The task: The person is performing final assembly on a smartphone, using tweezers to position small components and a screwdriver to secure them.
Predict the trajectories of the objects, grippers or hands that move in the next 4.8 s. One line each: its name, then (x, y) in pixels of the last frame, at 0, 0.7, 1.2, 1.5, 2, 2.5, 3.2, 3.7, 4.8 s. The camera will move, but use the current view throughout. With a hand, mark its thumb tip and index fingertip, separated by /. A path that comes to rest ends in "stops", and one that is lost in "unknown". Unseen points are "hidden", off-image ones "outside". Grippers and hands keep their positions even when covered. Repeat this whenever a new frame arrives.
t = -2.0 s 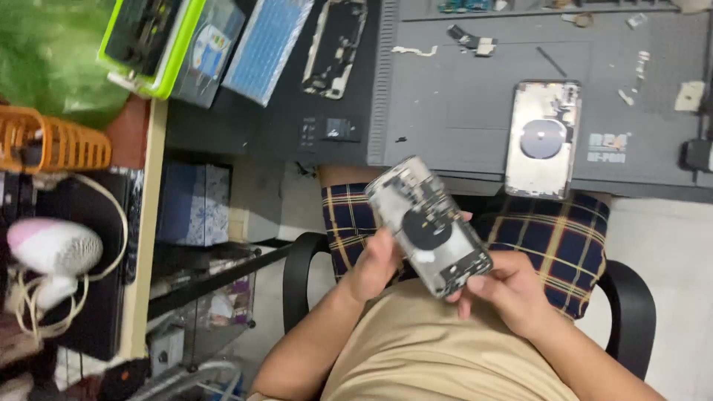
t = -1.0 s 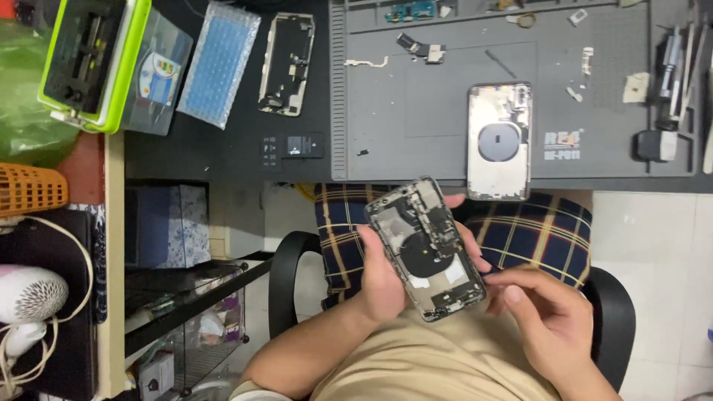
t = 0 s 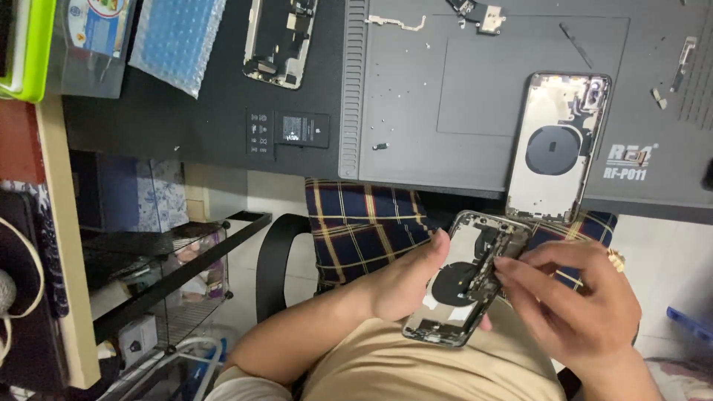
opened phone chassis with logic board: (466, 278) (459, 303) (480, 314) (482, 320) (488, 316) (479, 314) (487, 316) (477, 290) (505, 341)
left hand: (442, 233)/(491, 316) (476, 245)/(505, 306) (468, 281)/(486, 356) (464, 280)/(440, 321) (485, 298)/(512, 333) (466, 258)/(510, 344) (440, 270)/(522, 319) (414, 264)/(530, 235) outside/(526, 287)
right hand: (506, 266)/(502, 261) (515, 298)/(507, 294) (519, 308)/(531, 295) (517, 311)/(533, 297) (515, 294)/(529, 287) (531, 322)/(546, 314) (555, 310)/(616, 245) (592, 310)/(604, 281) (513, 331)/(528, 323)

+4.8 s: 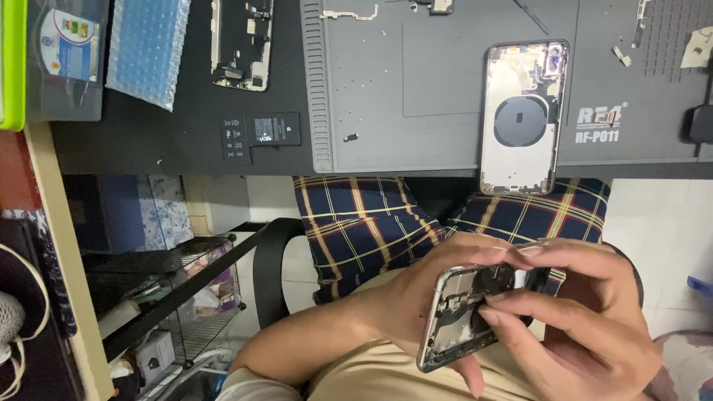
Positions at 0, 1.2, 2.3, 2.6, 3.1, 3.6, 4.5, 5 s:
opened phone chassis with logic board: (474, 312) (471, 303) (462, 282) (470, 288) (472, 295) (463, 298) (468, 296) (471, 299)
left hand: (469, 395)/(485, 254) (469, 378)/(491, 243) (459, 369)/(485, 224) (471, 369)/(485, 227) (477, 366)/(486, 234) (471, 376)/(479, 236) (476, 373)/(483, 234) (481, 375)/(492, 242)
right hand: (485, 303)/(498, 292) (485, 292)/(495, 284) (490, 296)/(486, 272) (487, 289)/(490, 276) (478, 283)/(491, 275) (471, 299)/(491, 290) (479, 288)/(485, 286) (476, 293)/(488, 284)

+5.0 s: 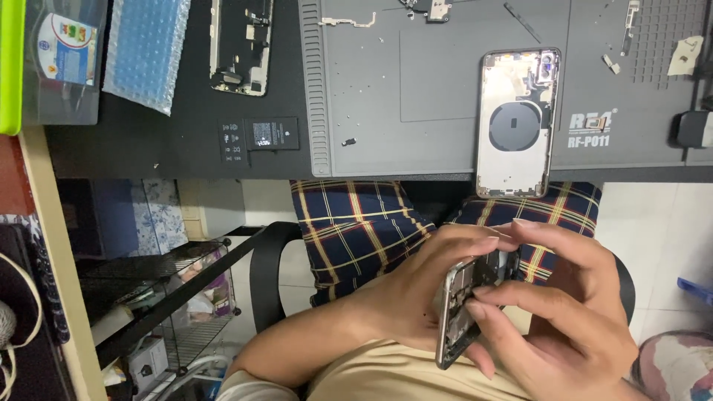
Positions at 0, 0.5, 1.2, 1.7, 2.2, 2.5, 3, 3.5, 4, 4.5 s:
opened phone chassis with logic board: (470, 301) (470, 296) (470, 300) (470, 287) (479, 292) (484, 293) (463, 263) (453, 262) (457, 247) (440, 242)
left hand: (481, 376)/(491, 245) (478, 368)/(490, 237) (479, 366)/(490, 240) (479, 364)/(491, 227) (480, 369)/(493, 235) (493, 364)/(506, 233) (408, 245)/(478, 241) (407, 228)/(492, 208) (410, 212)/(491, 195) (392, 214)/(470, 189)
right hand: (476, 294)/(487, 286) (483, 284)/(491, 280) (486, 288)/(492, 284) (479, 297)/(486, 290) (476, 288)/(488, 284) (488, 288)/(490, 286) (538, 254)/(546, 240) outside outside outside

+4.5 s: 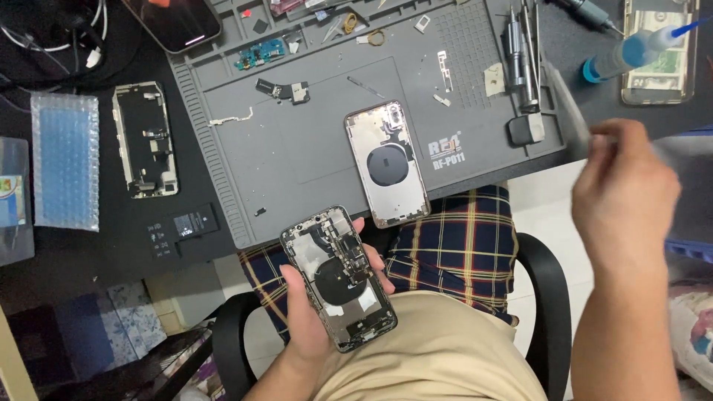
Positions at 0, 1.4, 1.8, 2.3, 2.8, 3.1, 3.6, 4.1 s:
opened phone chassis with logic board: (339, 278) (321, 229) (404, 355) (430, 340) (420, 341) (424, 340) (432, 339) (432, 339)
metal tweezers: (568, 108) outside hidden (356, 359) (329, 347) (277, 363) (321, 339) (326, 340)
left hand: (283, 268)/(359, 224) (314, 241)/(351, 218) (342, 331)/(457, 292) (373, 332)/(373, 352) (388, 351)/(362, 337) (393, 353)/(371, 328) (395, 357)/(379, 320) (393, 355)/(377, 323)
right hand: (601, 142)/(598, 133) (523, 177)/(516, 176) (578, 345)/(563, 306) (511, 340)/(501, 295) (488, 290)/(489, 289) (473, 300)/(480, 302) (499, 308)/(503, 286) (494, 282)/(498, 288)

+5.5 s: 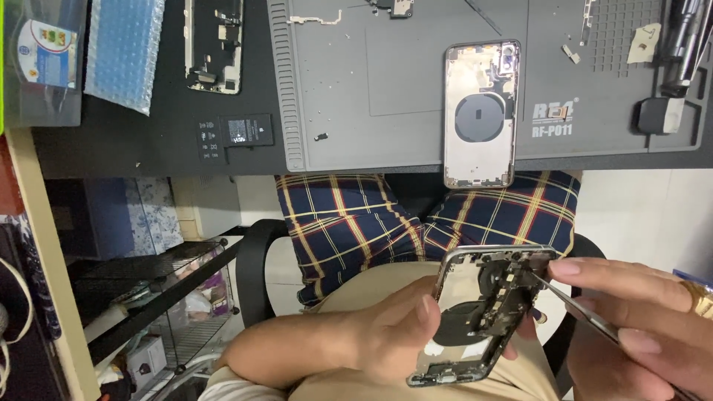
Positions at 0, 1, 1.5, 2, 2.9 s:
metal tweezers: (618, 338) (612, 333) (604, 329) (603, 322) (601, 320)
left hand: (441, 307)/(404, 323) (432, 301)/(401, 325) (436, 297)/(515, 364) (433, 294)/(510, 365) (442, 293)/(411, 322)
right hand: (627, 324)/(552, 267) (621, 314)/(547, 268) (581, 295)/(595, 290) (593, 316)/(595, 292) (576, 295)/(592, 298)

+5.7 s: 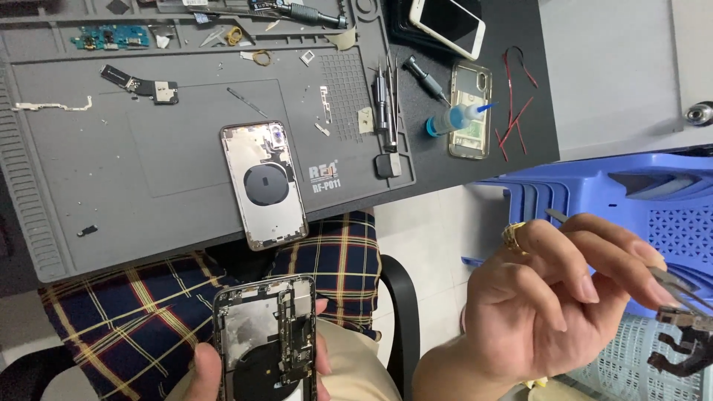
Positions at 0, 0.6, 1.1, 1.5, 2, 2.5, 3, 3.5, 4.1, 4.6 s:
opened phone chassis with logic board: hidden (138, 312) (189, 208) (174, 213) stops
metal tweezers: (635, 263) (499, 269) (440, 272) (418, 322) (371, 355) (395, 354) (422, 354) (415, 385) (407, 392) (408, 389)
small camera module with flex cables: (686, 332) (511, 307) (421, 294) (367, 287) (324, 300) (301, 307) outside outside outside outside

